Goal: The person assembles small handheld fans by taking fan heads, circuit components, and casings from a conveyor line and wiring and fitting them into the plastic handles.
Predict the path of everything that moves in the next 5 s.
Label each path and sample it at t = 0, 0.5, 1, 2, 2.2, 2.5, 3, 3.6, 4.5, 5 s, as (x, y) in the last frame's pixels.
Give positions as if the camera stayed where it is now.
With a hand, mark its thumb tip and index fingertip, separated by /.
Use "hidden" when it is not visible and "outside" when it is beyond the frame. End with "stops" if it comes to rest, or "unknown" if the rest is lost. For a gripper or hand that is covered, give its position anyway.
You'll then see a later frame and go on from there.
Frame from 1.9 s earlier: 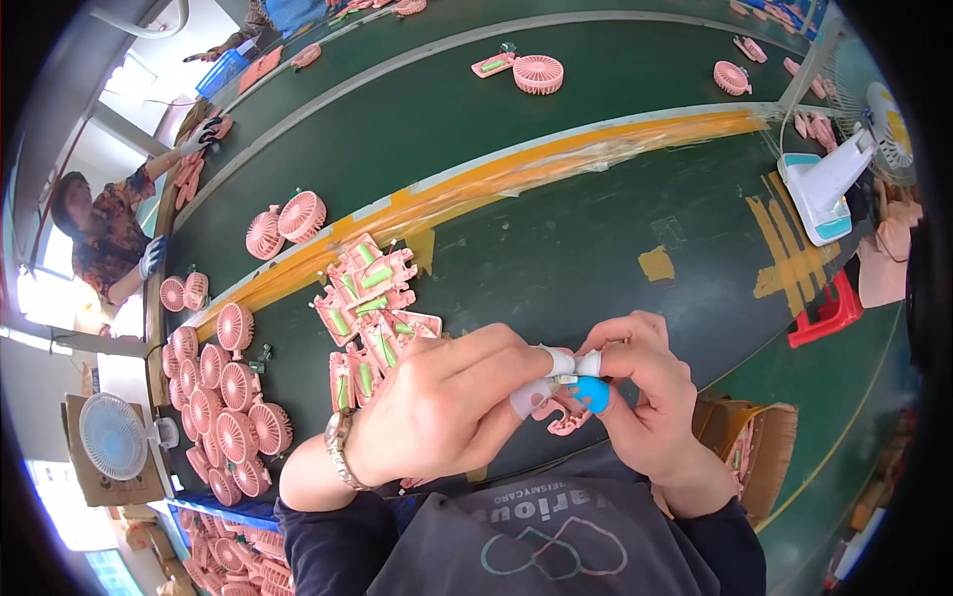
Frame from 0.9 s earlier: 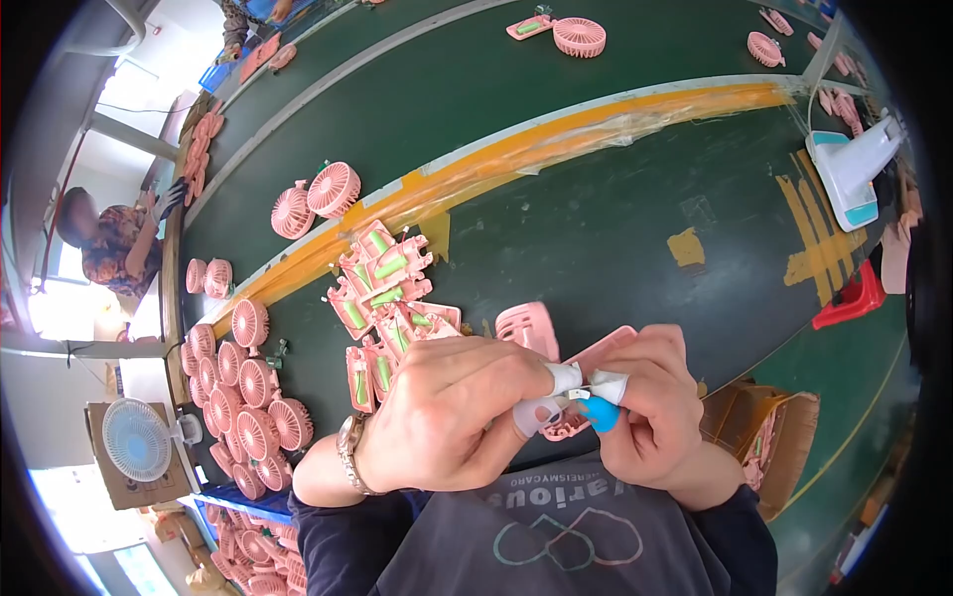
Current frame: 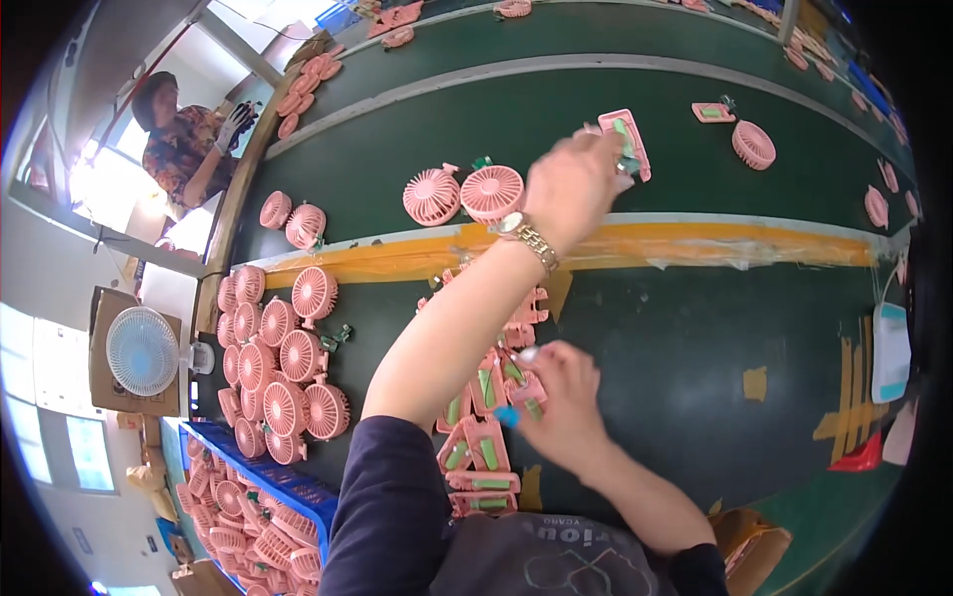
pink fan head with circuit board: (590, 139) (576, 74) stops
pink handle casing with battery: (625, 145) (658, 116) stops
pink fan head with circuit board: (491, 194) (663, 349) (644, 369) (700, 472) (695, 476) (709, 493) (712, 481) (715, 466) (605, 387) (517, 123)
pink handle casing with battery: (524, 387) (660, 443) (720, 451) (682, 500) (677, 514) (708, 523) (690, 516) (720, 495) (609, 320) (555, 140)
pink fan head with circuit board: (432, 195) (432, 195) (432, 195) (432, 195) (432, 195) (432, 195) (432, 195) (432, 195) (432, 195) (584, 196)
left hand: (608, 171)/(593, 140) (627, 356)/(662, 346) (677, 326)/(676, 301) (664, 442)/(667, 399) (650, 460)/(658, 414) (670, 482)/(698, 445) (676, 481)/(696, 458) (673, 476)/(690, 462) (566, 286)/(574, 275) (618, 154)/(606, 140)
right hand: (524, 402)/(545, 355) (639, 444)/(659, 400) (703, 454)/(715, 435) (670, 465)/(662, 441) (668, 469)/(662, 459) (711, 485)/(703, 472) (693, 492)/(703, 487) (707, 491)/(714, 493) (637, 351)/(662, 324) (489, 394)/(481, 365)

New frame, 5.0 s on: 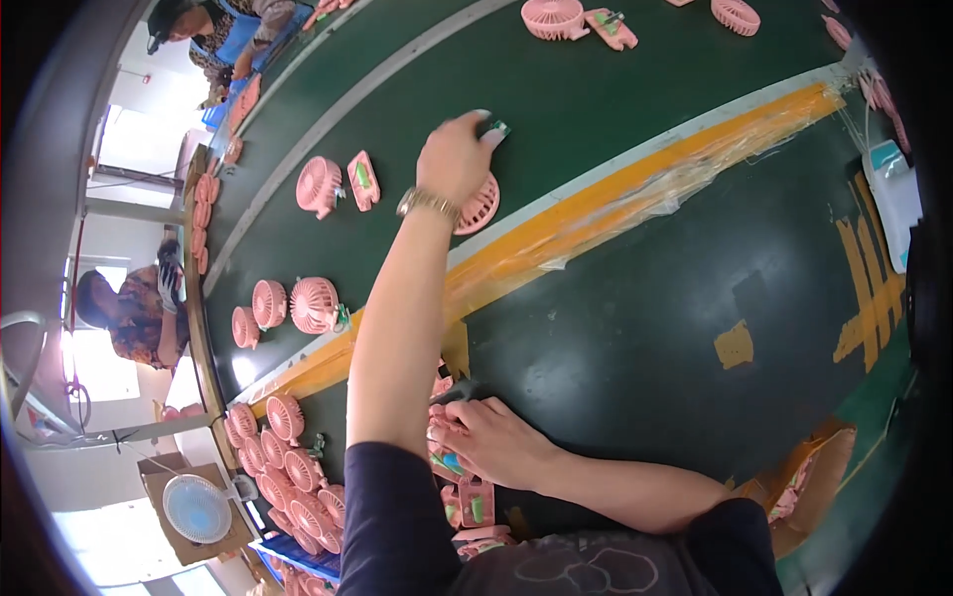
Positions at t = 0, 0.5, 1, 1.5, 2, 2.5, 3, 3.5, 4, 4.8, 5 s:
pink fan head with circuit board: (474, 204) (350, 400) (482, 595) (503, 562) hidden hidden hidden hidden hidden (737, 57) (737, 57)
pink handle casing with battery: hidden (474, 417) (695, 415) (737, 360) (693, 457) (650, 545) (642, 541) (632, 550) (638, 545) (594, 124) (723, 95)
pink fan head with circuit board: (314, 304) (314, 304) (314, 304) (314, 304) (314, 304) (314, 304) (314, 304) (314, 304) (314, 304) (448, 225) (435, 259)
pink handle casing with battery: hidden hidden (630, 441) (578, 527) (578, 527) (578, 527) (578, 527) (578, 527) (578, 527) (578, 527) (569, 521)
left hand: (492, 135)/(475, 126) (248, 366)/(246, 327) (420, 563)/(408, 536) (468, 538)/(460, 514) (594, 514)/(614, 495) (607, 531)/(624, 524) (605, 532)/(618, 509) (602, 546)/(610, 537) (588, 540)/(602, 547) (468, 232)/(473, 195) (433, 235)/(425, 225)
right hand: (461, 449)/(441, 427) (531, 421)/(522, 383) (700, 423)/(701, 395) (753, 380)/(756, 357) (715, 455)/(709, 452) (645, 534)/(647, 522) (641, 537)/(646, 527) (638, 538)/(647, 535) (628, 535)/(641, 528) (582, 222)/(578, 192) (581, 523)/(565, 490)

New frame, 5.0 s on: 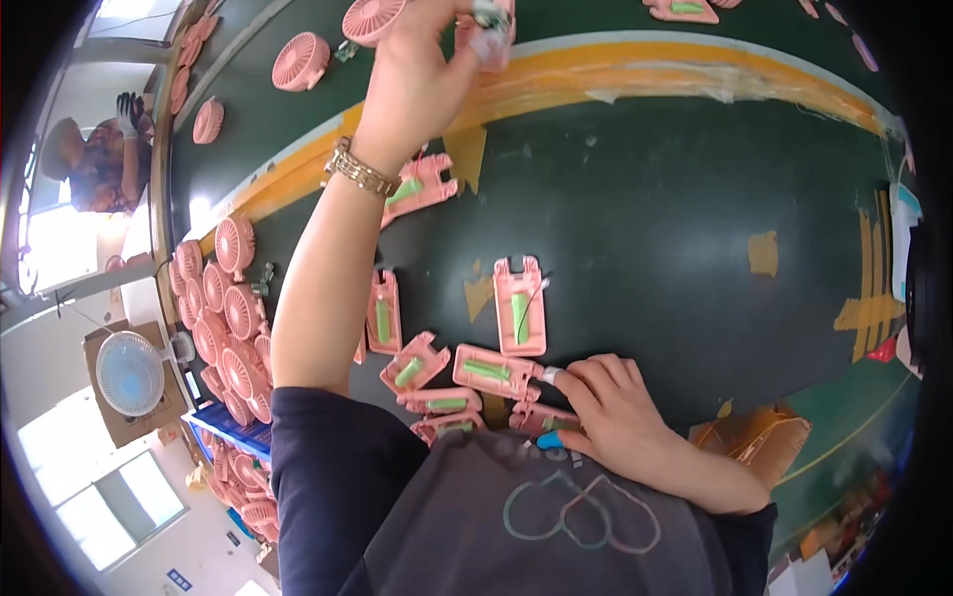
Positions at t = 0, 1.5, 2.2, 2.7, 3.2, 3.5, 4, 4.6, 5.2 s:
pink fan head with circuit board: (485, 30) (636, 389) (633, 423) (635, 444) (659, 354) outside outside stops
pink handle casing with battery: (543, 420) (613, 445) (651, 430) (628, 468) (693, 258) (731, 19) (773, 21) stops
pink fan head with circuit board: (374, 16) (374, 16) (374, 16) (374, 16) (374, 16) (374, 16) outside (463, 412) (535, 403)
pink handle casing with battery: (496, 371) (496, 371) (496, 371) (496, 371) (496, 371) (464, 381) (485, 362) (669, 298) (634, 380)
left hand: (476, 24)/(473, 9) (583, 423)/(622, 421) (605, 450)/(631, 426) (586, 456)/(603, 447) (668, 202)/(667, 185) outside (535, 3)/outside (470, 398)/(430, 334) (554, 436)/(574, 406)
right hand: (565, 421)/(558, 374) (636, 442)/(647, 426) (656, 447)/(664, 455) (637, 448)/(652, 449) (719, 248)/(744, 224) (467, 389)/(458, 350) (485, 362)/(479, 351) (686, 322)/(684, 302) (659, 379)/(658, 373)

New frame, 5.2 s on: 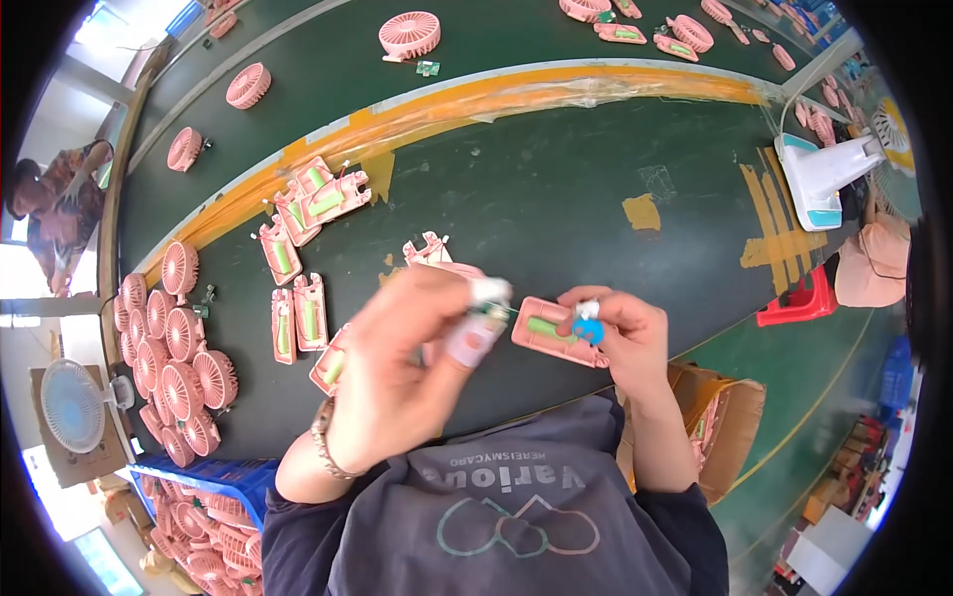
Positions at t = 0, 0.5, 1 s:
pink fan head with circuit board: (454, 280) (501, 288) (535, 373)
pink handle casing with battery: (557, 332) (576, 337) (571, 320)
left hand: (481, 332)/(491, 293) (522, 342)/(533, 320) (511, 357)/(522, 342)
right hand: (579, 323)/(576, 315) (566, 355)/(561, 338) (561, 351)/(569, 343)

